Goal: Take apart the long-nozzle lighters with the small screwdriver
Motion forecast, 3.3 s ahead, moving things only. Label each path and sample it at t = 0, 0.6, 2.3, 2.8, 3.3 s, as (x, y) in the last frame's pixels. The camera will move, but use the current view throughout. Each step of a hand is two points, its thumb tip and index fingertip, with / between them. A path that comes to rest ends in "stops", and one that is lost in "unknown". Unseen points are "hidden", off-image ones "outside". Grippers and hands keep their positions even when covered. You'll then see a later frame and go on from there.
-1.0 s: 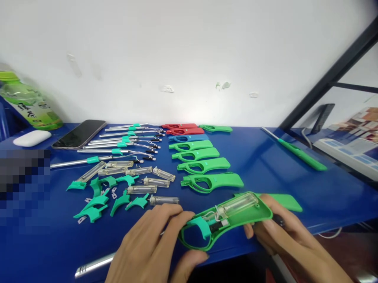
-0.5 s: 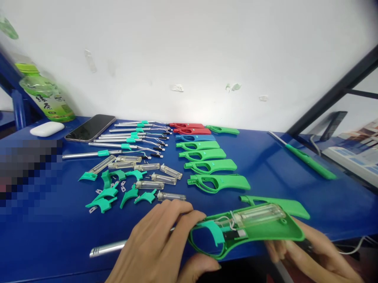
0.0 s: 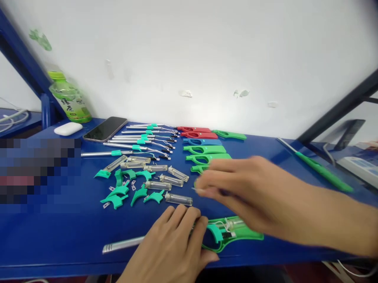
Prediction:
opened green long-nozzle lighter: (221, 234) (220, 234) (223, 235) (212, 233) (218, 232)
small screwdriver: hidden (187, 142) (278, 247) (279, 248) (271, 244)
teal lighter trigger: (215, 232) (211, 235) (216, 235) (183, 220) (152, 207)
left hand: (217, 252)/(206, 222) (220, 256)/(204, 222) (196, 241)/(207, 226) unknown
right hand: (240, 271)/(229, 253) (141, 182)/(151, 177) (252, 240)/(235, 221) (252, 242)/(237, 222) (260, 227)/(234, 219)

